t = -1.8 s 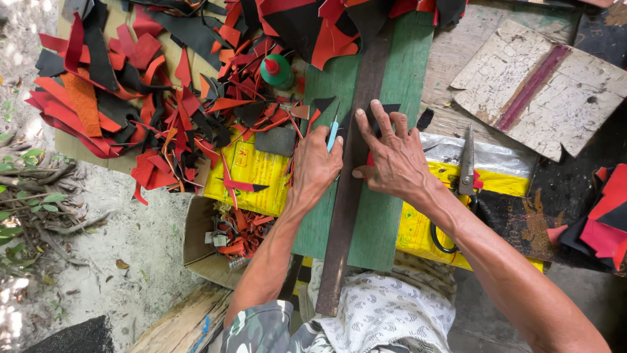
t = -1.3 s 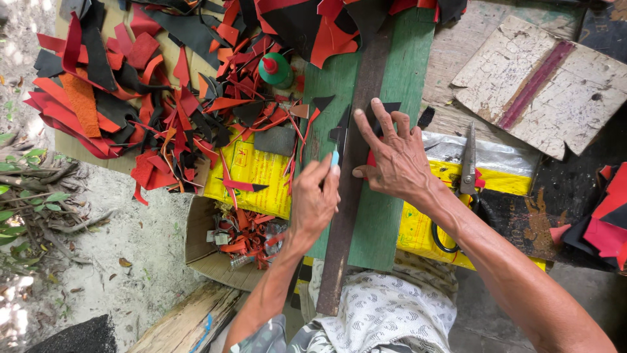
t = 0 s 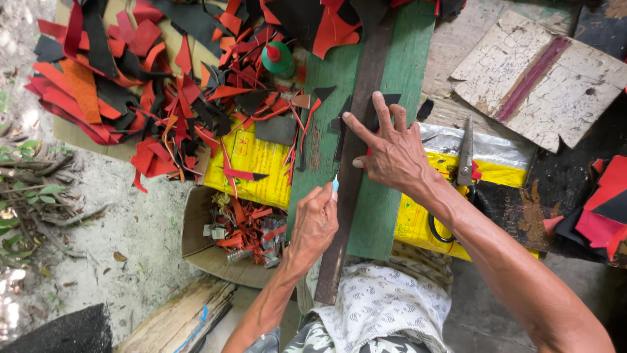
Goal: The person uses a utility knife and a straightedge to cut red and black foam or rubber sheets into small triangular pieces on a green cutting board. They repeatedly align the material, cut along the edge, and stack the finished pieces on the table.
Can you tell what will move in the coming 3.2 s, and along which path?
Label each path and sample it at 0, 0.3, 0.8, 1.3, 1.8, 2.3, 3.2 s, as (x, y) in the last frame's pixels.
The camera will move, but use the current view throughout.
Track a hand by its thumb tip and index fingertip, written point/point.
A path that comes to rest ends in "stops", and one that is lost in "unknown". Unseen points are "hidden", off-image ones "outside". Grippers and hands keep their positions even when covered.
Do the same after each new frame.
light blue utility knife: (335, 187) (312, 160) (343, 121) (253, 165) (296, 251) (277, 230) (260, 208)
long dark metal straightedge: (353, 165) (353, 165) (353, 165) (353, 165) (344, 172) (325, 168) (332, 148)
trimmed red and black patchwork piece: (383, 120) (383, 121) (383, 123) (384, 134) (377, 133) (391, 148) outside
thin black offcut strip: (341, 127) (341, 127) (357, 98) hidden hidden hidden hidden
left hand: (333, 196)/(335, 186) (326, 160)/(319, 165) (355, 127)/(338, 134) (266, 164)/(263, 168) (316, 262)/(305, 261) (295, 235)/(282, 238) (282, 215)/(268, 215)
right hand: (359, 168)/(346, 120) (359, 170)/(358, 107) (357, 170)/(360, 104) (377, 139)/(393, 88) (401, 102)/(409, 96) (419, 176)/(431, 163) outside

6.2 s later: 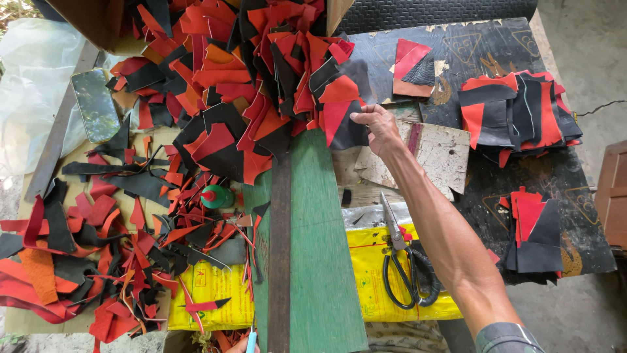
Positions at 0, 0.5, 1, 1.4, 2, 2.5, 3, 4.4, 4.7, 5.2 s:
light blue utility knife: (252, 340) (253, 347) (250, 346) (248, 346) (245, 347) (245, 348) outside outside (252, 350) (252, 348)
orange, red and black patchwork piece: (344, 113) (347, 126) (418, 159) (416, 164) (418, 166) (429, 162) (414, 173) (381, 156) stops
left hand: (276, 343)/(257, 348) (275, 351)/(260, 352) (275, 347)/(261, 347) (275, 346)/(259, 347) (273, 347)/(256, 350) (271, 350)/outside outside outside outside (277, 352)/outside
right hand: (349, 113)/(356, 104) (352, 123)/(355, 108) (427, 148)/(437, 132) (433, 163)/(432, 146) (439, 153)/(437, 148) (456, 153)/(458, 138) (446, 189)/(454, 183) (382, 195)/(377, 174) (379, 183)/(378, 174) (376, 186)/(377, 178)

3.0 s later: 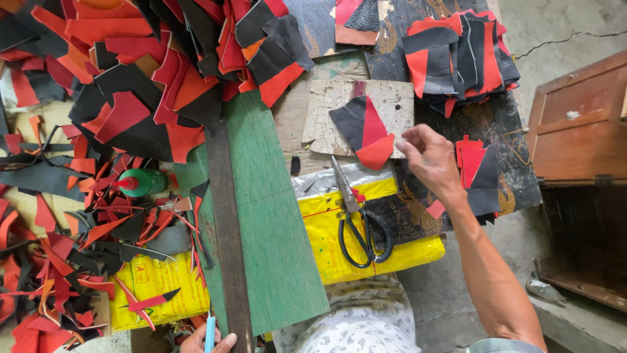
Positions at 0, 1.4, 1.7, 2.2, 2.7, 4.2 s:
orange, red and black patchwork piece: (363, 131) (327, 115) (328, 111) (328, 115) stops
right hand: (395, 145)/(403, 138) (333, 158)/(326, 136) (329, 146)/(326, 136) (326, 149)/(326, 140) (325, 149)/(322, 139) (332, 152)/(330, 137)

